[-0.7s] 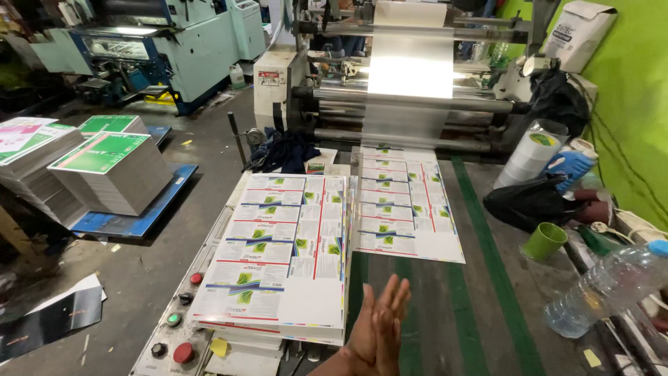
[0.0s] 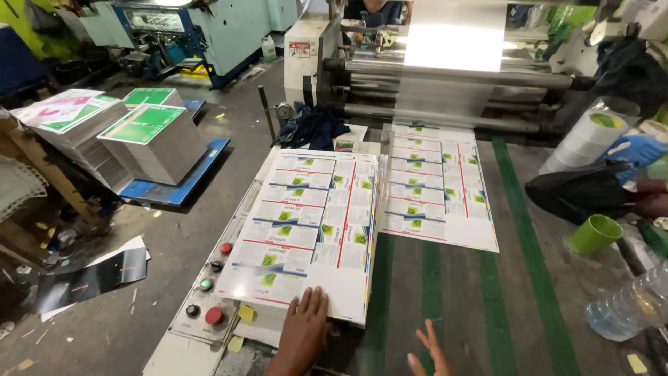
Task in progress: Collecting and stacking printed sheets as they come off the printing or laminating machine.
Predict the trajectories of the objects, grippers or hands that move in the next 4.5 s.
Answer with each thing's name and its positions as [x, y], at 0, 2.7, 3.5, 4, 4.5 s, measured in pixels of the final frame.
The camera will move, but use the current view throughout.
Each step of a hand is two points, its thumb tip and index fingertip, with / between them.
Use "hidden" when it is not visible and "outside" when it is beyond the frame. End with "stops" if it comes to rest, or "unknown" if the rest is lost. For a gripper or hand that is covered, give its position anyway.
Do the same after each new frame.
printed label sheet: [308, 225] hidden hidden hidden [442, 283]
left hand: [331, 332]/[323, 296] [190, 311]/[179, 311] [189, 313]/[179, 317] [189, 314]/[179, 314] [202, 303]/[175, 301]

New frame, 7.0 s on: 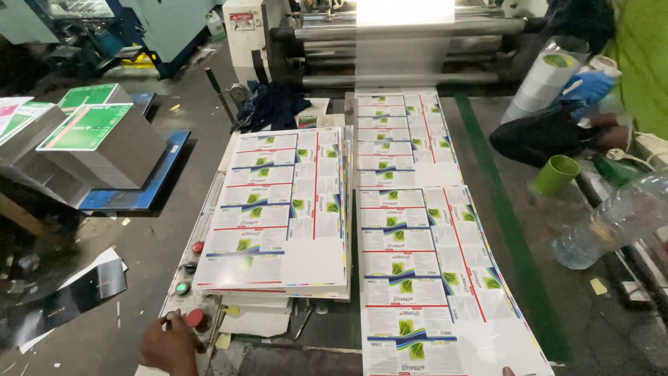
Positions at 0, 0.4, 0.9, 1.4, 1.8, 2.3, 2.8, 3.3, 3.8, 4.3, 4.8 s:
printed label sheet: hidden hidden [434, 222] [442, 128] [442, 128] [442, 128] [442, 128] [442, 128] [442, 128] [442, 128] hidden
printed label sheet: [279, 204] [279, 204] [279, 204] [279, 207] [286, 218] [364, 239] [423, 258] [428, 256] [426, 208] [439, 119] [439, 119]
printed label sheet: hidden hidden hidden hidden hidden [280, 204] [280, 204] [285, 200] [289, 205] [343, 240] [394, 253]
left hand: [178, 313]/[168, 323] [174, 314]/[165, 323] [161, 304]/[140, 311] [313, 302]/[299, 266] [318, 287]/[317, 272] [388, 326]/[383, 301] [313, 297]/[296, 261] [296, 280]/[294, 268] [306, 280]/[303, 269] [386, 324]/[383, 310] [319, 290]/[313, 270]

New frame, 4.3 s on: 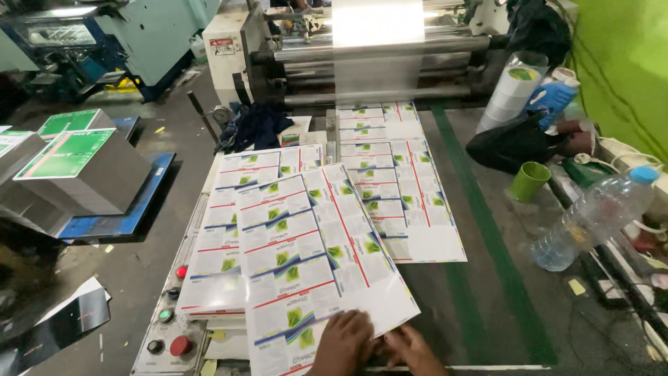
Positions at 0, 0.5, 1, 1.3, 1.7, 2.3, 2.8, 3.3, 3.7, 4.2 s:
printed label sheet: [315, 261] [366, 270] [418, 281] [417, 285] [408, 254] [384, 162] stops
printed label sheet: hidden [259, 229] [259, 229] [262, 230] [270, 242] [302, 263] [360, 276] [411, 283] [416, 287] [413, 278]
left hand: [370, 339]/[365, 326] [301, 310]/[294, 291] [290, 319]/[278, 293] [281, 301]/[278, 289] [296, 312]/[294, 302] [352, 339]/[350, 325] [329, 327]/[321, 306] [301, 324]/[294, 297] [297, 318]/[290, 288] [289, 311]/[288, 299]
right hand: [391, 335]/[384, 324] [436, 339]/[433, 334] [481, 365]/[481, 358] [482, 372]/[483, 363] [454, 324]/[452, 322] [406, 341]/[402, 328] [439, 335]/[437, 328] [480, 359]/[487, 340] [484, 364]/[492, 347] [477, 360]/[482, 349]

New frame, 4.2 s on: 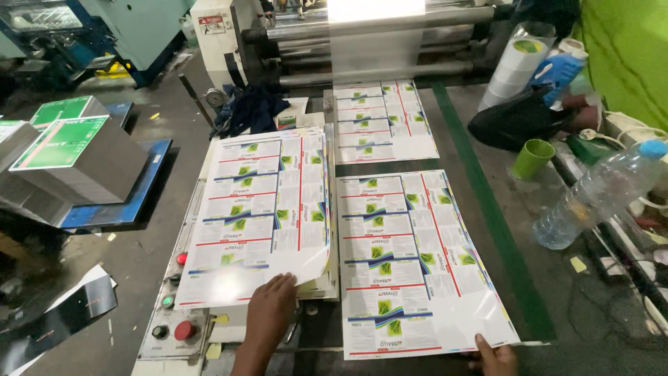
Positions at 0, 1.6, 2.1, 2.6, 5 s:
printed label sheet: [415, 256] [376, 114] [376, 114] [376, 114] hidden
printed label sheet: [263, 211] [309, 230] [365, 238] [414, 246] [373, 106]
printed label sheet: hidden hidden [256, 207] [267, 214] [414, 251]
left hand: [293, 291]/[292, 279] [363, 300]/[367, 291] [311, 285]/[288, 254] [291, 297]/[291, 274] [169, 323]/[160, 328]

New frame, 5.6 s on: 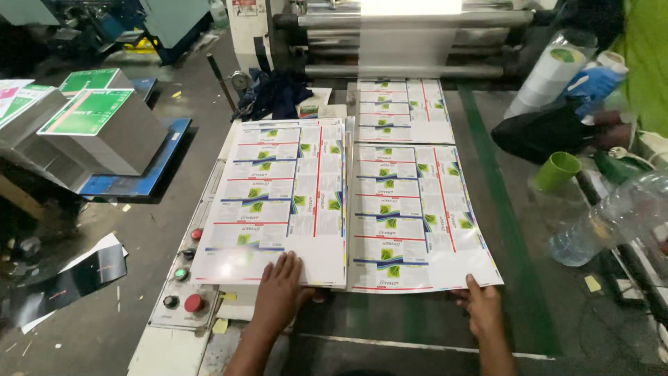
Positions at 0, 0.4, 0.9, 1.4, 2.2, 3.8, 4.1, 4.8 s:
printed label sheet: [417, 211] [422, 177] [422, 177] [422, 177] [422, 177] hidden hidden hidden
printed label sheet: [278, 198] [282, 210] [345, 240] [391, 251] [409, 256] [410, 87] stops
printed label sheet: hidden hidden hidden [272, 192] [272, 192] [324, 218] [372, 209] [420, 210]
printed label sheet: hidden hidden hidden hidden hidden hidden [263, 188] [280, 194]
left hand: [310, 291]/[296, 259] [310, 292]/[310, 271] [380, 334]/[377, 308] [330, 294]/[317, 265] [330, 306]/[313, 264] [365, 272]/[364, 266] [327, 266]/[320, 247] [300, 275]/[298, 264]
right hand: [470, 277]/[468, 273] [441, 303]/[443, 296] [411, 310]/[406, 312] [464, 326]/[464, 317] [479, 332]/[479, 321] unknown

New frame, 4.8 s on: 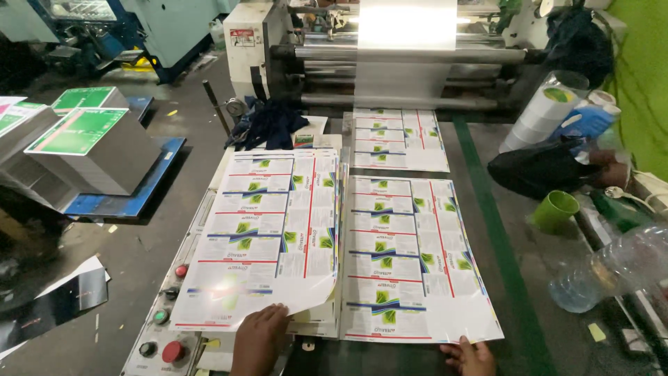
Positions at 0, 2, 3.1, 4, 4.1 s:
printed label sheet: [413, 251] [397, 156] hidden hidden hidden
printed label sheet: [267, 232] [414, 281] [400, 167] stops
printed label sheet: hidden [264, 244] [325, 280] [413, 307] [419, 309]
left hand: [285, 322]/[284, 310] [284, 336]/[284, 319] [367, 352]/[370, 343] [272, 313]/[274, 301] [274, 314]/[275, 303]
right hand: [462, 337]/[460, 330] [475, 373]/[472, 364] unknown

